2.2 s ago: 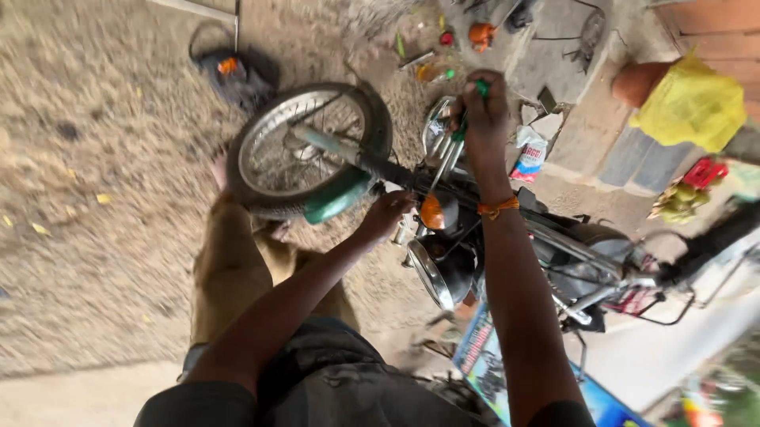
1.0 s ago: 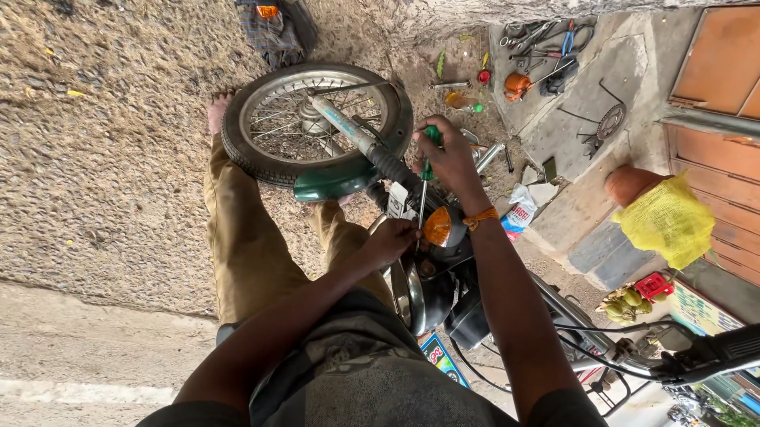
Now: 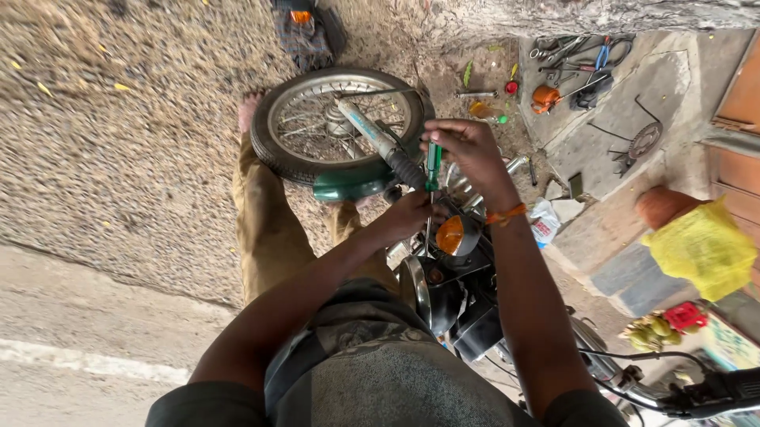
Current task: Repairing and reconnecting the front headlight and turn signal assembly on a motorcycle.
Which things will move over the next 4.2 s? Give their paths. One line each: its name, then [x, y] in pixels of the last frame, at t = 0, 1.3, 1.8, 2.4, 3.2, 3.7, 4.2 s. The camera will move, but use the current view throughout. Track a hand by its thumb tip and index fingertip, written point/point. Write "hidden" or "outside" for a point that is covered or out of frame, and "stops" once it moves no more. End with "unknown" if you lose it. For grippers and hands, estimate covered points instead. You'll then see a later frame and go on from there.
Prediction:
green-handled screwdriver: [432, 180] [434, 175] [440, 178] [440, 177] outside hidden hidden
round chrome headlight unit: [416, 291] [416, 291] [416, 291] [416, 291] [416, 291] [448, 380] [423, 359]
left hand: [439, 204]/[440, 205] [427, 235]/[423, 233] [434, 239]/[427, 241] [436, 251]/[423, 246] [454, 299]/[446, 305] [471, 333]/[439, 342] [436, 329]/[430, 329]
right hand: [433, 134]/[429, 123] [427, 138]/[425, 125] [433, 142]/[430, 126] [429, 146]/[432, 128] outside [426, 403]/[463, 420] [423, 393]/[434, 396]

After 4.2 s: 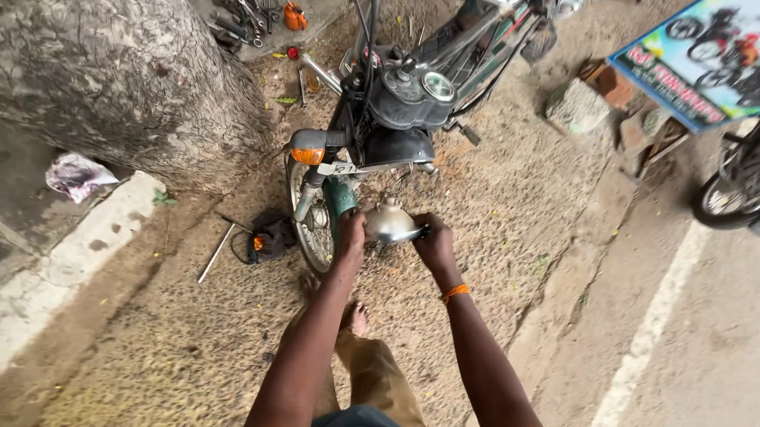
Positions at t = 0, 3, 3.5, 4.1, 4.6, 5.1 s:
round chrome headlight unit: [391, 225] [347, 226] stops
motorcycle front wheel and fork with green fender: [338, 199] [353, 212] [343, 216] [315, 221] [317, 223] [315, 231]
left hand: [362, 217]/[364, 222] [374, 253]/[372, 235] [350, 254]/[347, 246] [316, 245]/[321, 221] [326, 241]/[322, 213] [333, 187]/[335, 177]

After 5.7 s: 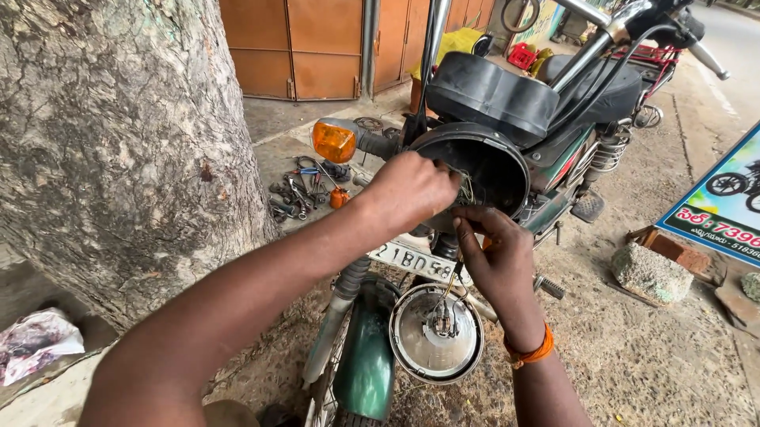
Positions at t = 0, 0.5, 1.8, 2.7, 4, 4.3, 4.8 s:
bundle of headlight wires: [463, 193] [452, 184] [478, 207] [484, 202] [486, 210] [491, 208] [492, 212]
left hand: [418, 189]/[427, 178] [417, 171]/[423, 161] [474, 213]/[471, 198] [468, 221]/[473, 203] [472, 243]/[467, 237] [470, 263]/[479, 232] [476, 253]/[484, 242]
right hand: [460, 224]/[458, 215] [443, 229]/[441, 210] [468, 239]/[473, 221] [484, 245]/[492, 234] [481, 268]/[491, 248] [488, 264]/[483, 247] [498, 272]/[503, 243]

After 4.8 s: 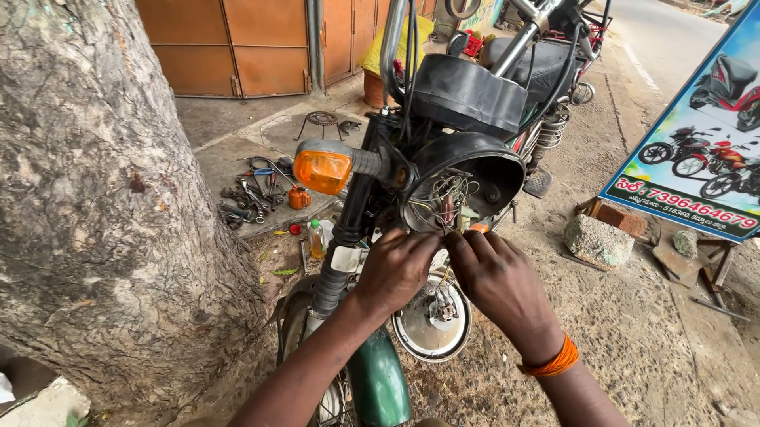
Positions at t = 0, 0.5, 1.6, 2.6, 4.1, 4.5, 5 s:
bundle of headlight wires: [443, 202] [445, 202] [442, 209] [434, 202] [434, 197] [458, 192] [467, 182]
left hand: [431, 244]/[438, 232] [422, 242]/[433, 240] [430, 248]/[428, 241] [429, 244]/[438, 230] [424, 245]/[415, 234] [427, 217]/[425, 195] [448, 206]/[436, 209]
right hand: [453, 259]/[455, 231] [451, 249]/[436, 241] [449, 276]/[450, 248] [449, 263]/[453, 249] [458, 217]/[456, 218] [433, 221]/[435, 216] [431, 227]/[419, 229]

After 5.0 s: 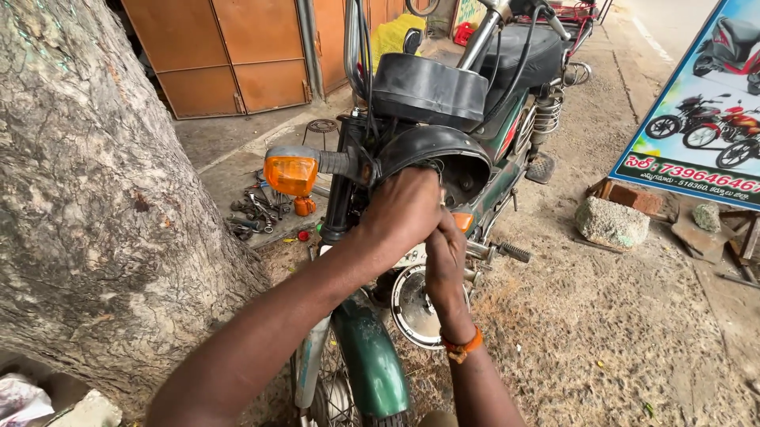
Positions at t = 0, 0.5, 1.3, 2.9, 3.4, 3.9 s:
bundle of headlight wires: [438, 178] [404, 176] [322, 173] [322, 173] [322, 173] hidden
old amber turn signal: [462, 221] [462, 221] [486, 205] [465, 267] hidden hidden
motorcycle front wheel and fork with green fender: [370, 356] [370, 356] [369, 351] [274, 358] [223, 342] [216, 336]
left hand: [439, 201]/[427, 205] [436, 165]/[430, 167] [386, 174]/[393, 159] [234, 133]/[240, 108] [189, 108]/[204, 76] [201, 89]/[202, 94]
right hand: [423, 223]/[411, 226] [405, 262]/[395, 256] [479, 184]/[479, 170] [488, 208]/[481, 202] unknown

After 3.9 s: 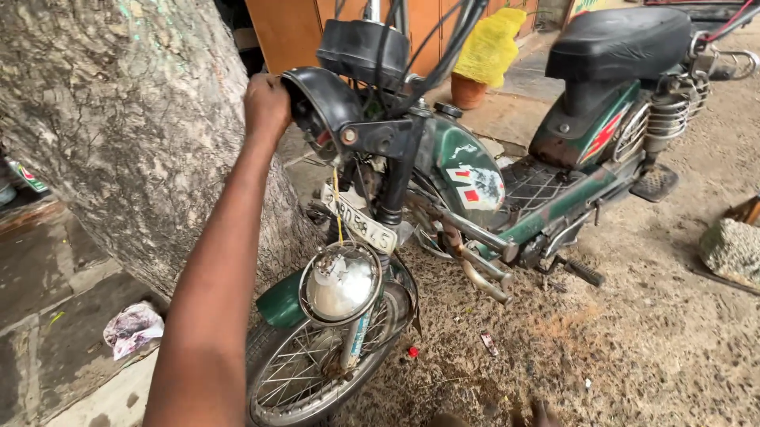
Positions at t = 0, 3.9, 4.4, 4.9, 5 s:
new amber turn signal with black stalk: hidden outside outside [162, 370] [157, 353]
motorcycle front wheel and fork with green fender: [281, 301] [254, 324] stops
left hand: [283, 91]/[284, 96] [208, 417]/[205, 426] outside [169, 395]/[190, 383] [165, 381]/[188, 366]

